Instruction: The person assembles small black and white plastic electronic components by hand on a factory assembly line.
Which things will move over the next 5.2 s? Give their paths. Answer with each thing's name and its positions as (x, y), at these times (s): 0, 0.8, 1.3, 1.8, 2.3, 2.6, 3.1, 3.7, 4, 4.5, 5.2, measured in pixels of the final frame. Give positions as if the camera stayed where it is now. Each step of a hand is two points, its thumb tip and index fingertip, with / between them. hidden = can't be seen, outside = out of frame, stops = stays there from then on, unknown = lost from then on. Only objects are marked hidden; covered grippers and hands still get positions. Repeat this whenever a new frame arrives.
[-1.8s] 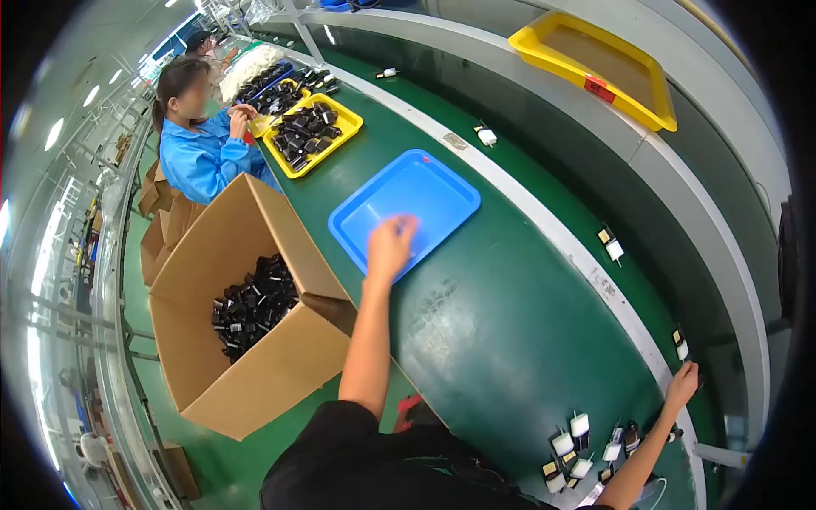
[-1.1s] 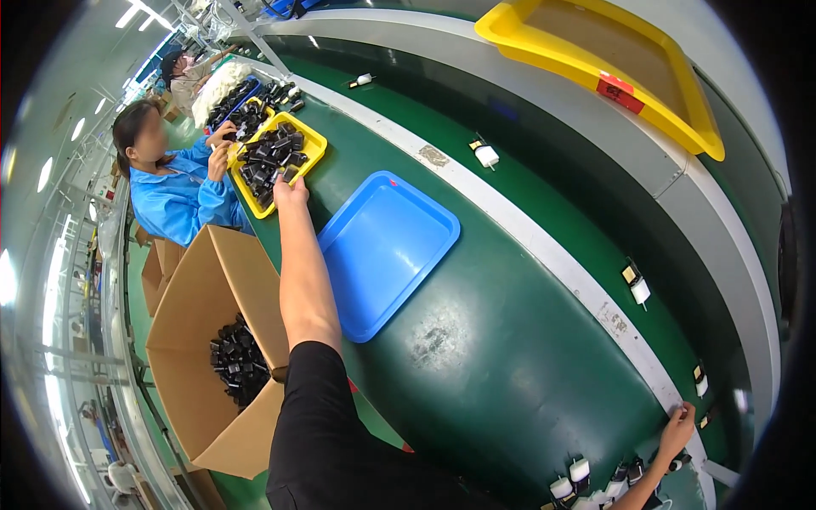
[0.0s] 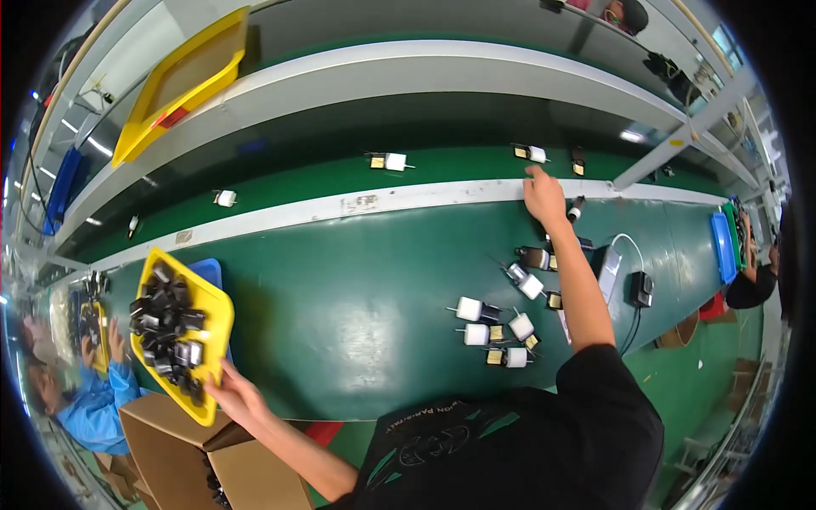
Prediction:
yellow tray of black shells: (179, 334) (362, 331) (358, 314) stops
white and black electronic core: (532, 153) (519, 149) (501, 280) (468, 349) (453, 342) (476, 334) (469, 342) (475, 350) (478, 341) (480, 344) (488, 350)
translucent black plastic shell: hidden hidden hidden (393, 347) (420, 350) (409, 350) (418, 355) (447, 361) (479, 363) (483, 364) (494, 374)
left hand: (206, 375)/(207, 361) (382, 406)/(383, 388) (367, 403)/(364, 404) (399, 353)/(391, 329) (420, 365)/(411, 325) (405, 366)/(389, 332) (413, 374)/(402, 335) (447, 381)/(430, 342) (481, 386)/(469, 362) (489, 389)/(476, 362) (496, 399)/(485, 371)
right hand: (529, 179)/(530, 171) (523, 155)/(527, 130) (500, 283)/(495, 259) (458, 359)/(455, 338) (450, 355)/(439, 331) (467, 349)/(464, 316) (461, 353)/(457, 331) (462, 387)/(451, 338) (467, 378)/(450, 339) (463, 371)/(456, 340) (470, 382)/(462, 349)

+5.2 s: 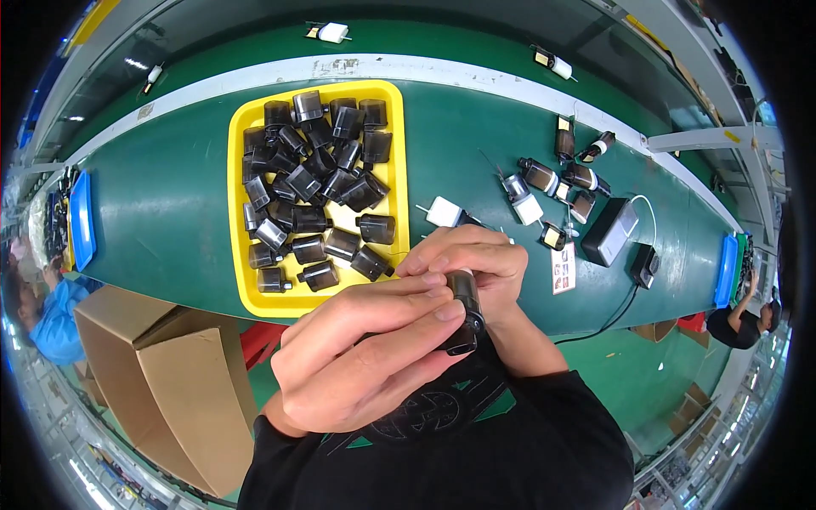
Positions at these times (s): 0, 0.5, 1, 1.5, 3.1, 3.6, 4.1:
white and black electronic core: (460, 274) (477, 294) (481, 292) (485, 302) (444, 303) (430, 299) (430, 195)
translucent black plastic shell: (460, 315) (466, 334) (479, 334) (481, 342) (407, 293) (387, 293) (388, 188)
left hand: (455, 349)/(446, 309) (458, 367)/(444, 324) (465, 367)/(468, 328) (468, 370)/(470, 330) (401, 281)/(397, 248) (380, 269)/(383, 257) (341, 197)/(339, 167)
right hand: (425, 313)/(424, 264) (440, 317)/(436, 275) (437, 305)/(448, 274) (450, 319)/(455, 282) (421, 317)/(416, 289) (401, 309)/(383, 276) (402, 193)/(410, 209)

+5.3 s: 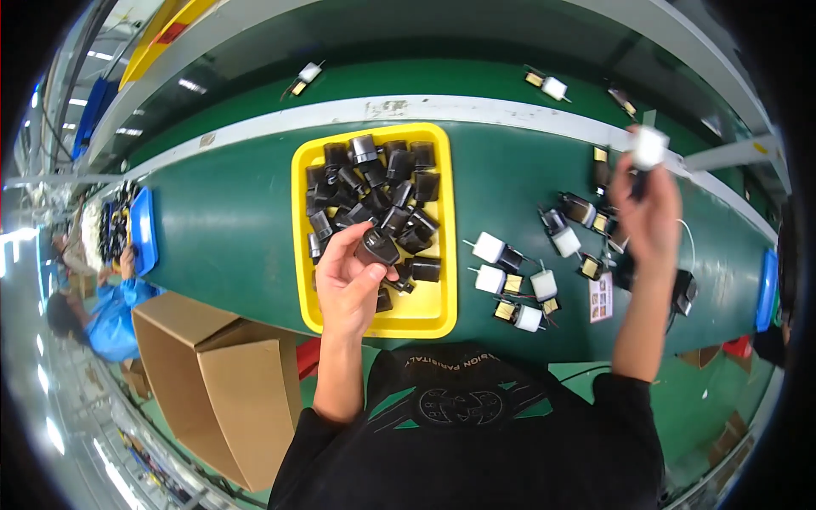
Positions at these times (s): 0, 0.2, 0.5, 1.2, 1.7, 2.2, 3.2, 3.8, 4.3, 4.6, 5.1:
white and black electronic core: (646, 153) (535, 227) (488, 271) (471, 280) (493, 272) (494, 280) (514, 299) (513, 301) (520, 309) (503, 309) (476, 310)
translucent black plastic shell: (377, 247) (396, 253) (394, 251) (440, 232) (456, 240) (450, 257) (506, 327) (507, 333) (512, 342) (498, 334) (466, 314)
left hand: (384, 272)/(365, 226) (394, 255)/(385, 202) (377, 236)/(394, 195) (390, 225)/(417, 201) (420, 254)/(422, 210) (441, 277)/(427, 226) (484, 348)/(491, 313) (484, 351)/(494, 317) (491, 357)/(499, 323) (482, 345)/(487, 299) (465, 287)/(457, 258)
right hand: (654, 166)/(635, 142) (533, 247)/(521, 218) (488, 280)/(472, 250) (462, 290)/(465, 256) (484, 279)/(493, 245) (476, 292)/(491, 256) (486, 311)/(492, 283) (487, 329)/(493, 285) (488, 344)/(494, 292) (476, 349)/(493, 281) (464, 327)/(485, 327)

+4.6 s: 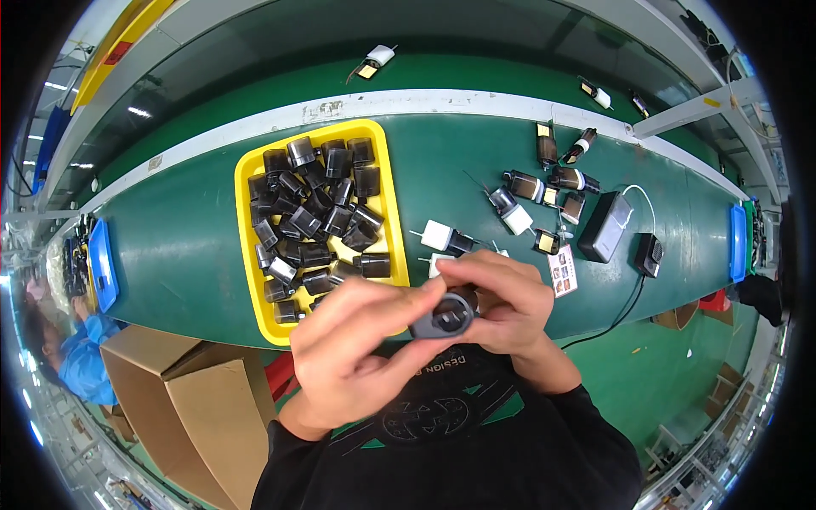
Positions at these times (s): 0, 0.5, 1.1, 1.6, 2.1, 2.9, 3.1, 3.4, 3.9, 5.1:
white and black electronic core: (454, 293) (428, 301) (439, 309) (482, 281) (573, 95) (624, 98) stops
white and black electronic core: (598, 94) (598, 94) (598, 94) (598, 94) (598, 94) (676, 90) (660, 78) (653, 67) (432, 264) (439, 279)
translucent black plastic shell: (445, 315) (405, 298) (421, 303) (496, 278) (558, 82) (625, 89) stops
translucent black plastic shell: hidden hidden hidden hidden (376, 268) (335, 252) (333, 246) (338, 252) (350, 240) (393, 267)
left hand: (436, 333)/(430, 282) (403, 272)/(393, 244) (400, 270)/(396, 249) (380, 231)/(415, 181) (382, 276)/(383, 247) (329, 263)/(323, 237) (331, 243)/(327, 224) (339, 266)/(323, 234) (342, 269)/(333, 210) (401, 295)/(372, 237)
right hand: (431, 338)/(436, 263) (416, 317)/(439, 315) (398, 314)/(381, 259) (388, 272)/(389, 259) (540, 88)/(552, 96) (600, 99)/(602, 97) (613, 91)/(619, 94) (613, 89)/(627, 91) (441, 267)/(429, 241) (406, 303)/(403, 240)

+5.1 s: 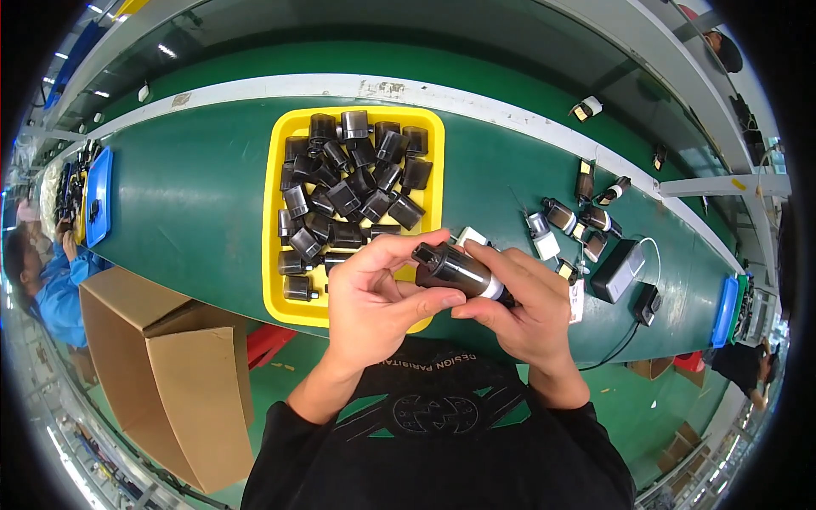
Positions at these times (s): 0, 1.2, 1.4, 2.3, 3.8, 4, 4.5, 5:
white and black electronic core: (495, 289) (511, 296) (509, 297) (507, 294) (606, 150) (643, 151) stops
white and black electronic core: (588, 108) (588, 108) (588, 108) (588, 108) (588, 108) (588, 108) (689, 155) (573, 274)
translucent black plastic shell: (454, 269) (526, 329) (523, 332) (499, 321) (604, 138) (643, 136) stops
translucent black plastic shell: hidden hidden hidden hidden hidden hidden (327, 225) (370, 200)
left hand: (454, 298)/(440, 233) (465, 338)/(516, 307) (458, 342)/(512, 311) (469, 331)/(495, 278) (347, 228)/(344, 210) (357, 255)/(354, 233) (335, 239)/(332, 210) (379, 234)/(371, 186)
right hand: (454, 307)/(470, 244) (479, 328)/(474, 276) (475, 325)/(471, 276) (469, 330)/(470, 266) (570, 137)/(569, 152) (617, 107)/(622, 121) (643, 124)/(660, 118) (560, 282)/(573, 239)

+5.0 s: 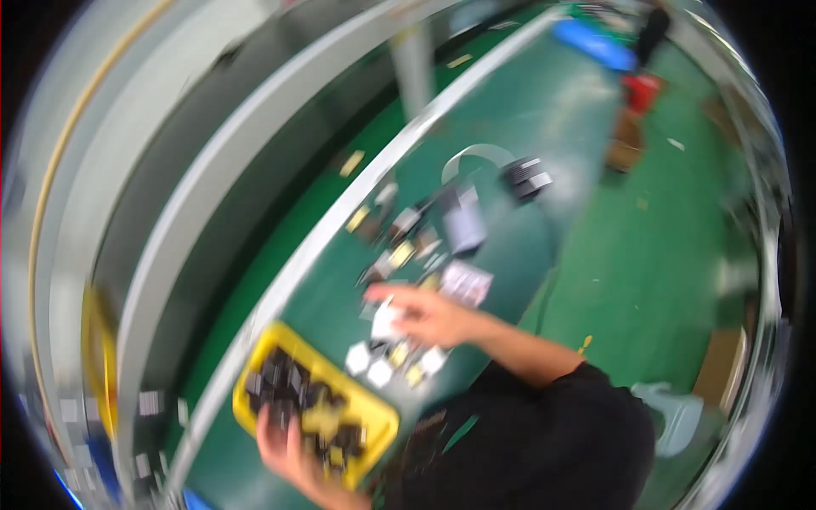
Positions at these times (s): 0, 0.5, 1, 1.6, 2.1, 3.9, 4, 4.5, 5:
white and black electronic core: (390, 319) (371, 374) (369, 367) (395, 371) (391, 358) (390, 402) (383, 401) (382, 416) (350, 354)
translucent black plastic shell: (281, 414) (283, 400) (304, 391) (322, 401) (337, 404) (313, 419) (306, 417) (306, 432) (309, 384)
left hand: (300, 422)/(276, 408) (277, 411)/(271, 391) (304, 400)/(293, 379) (339, 412)/(303, 396) (359, 406)/(313, 395) (306, 410)/(312, 398) (285, 411)/(306, 403) (283, 423)/(304, 417) (302, 400)/(294, 391)
right hand: (400, 326)/(377, 294) (347, 400)/(322, 381) (335, 389)/(313, 370) (350, 410)/(330, 380) (348, 391)/(330, 382) (352, 424)/(362, 417) (348, 427)/(356, 418) (349, 445)/(318, 417) (323, 380)/(321, 373)

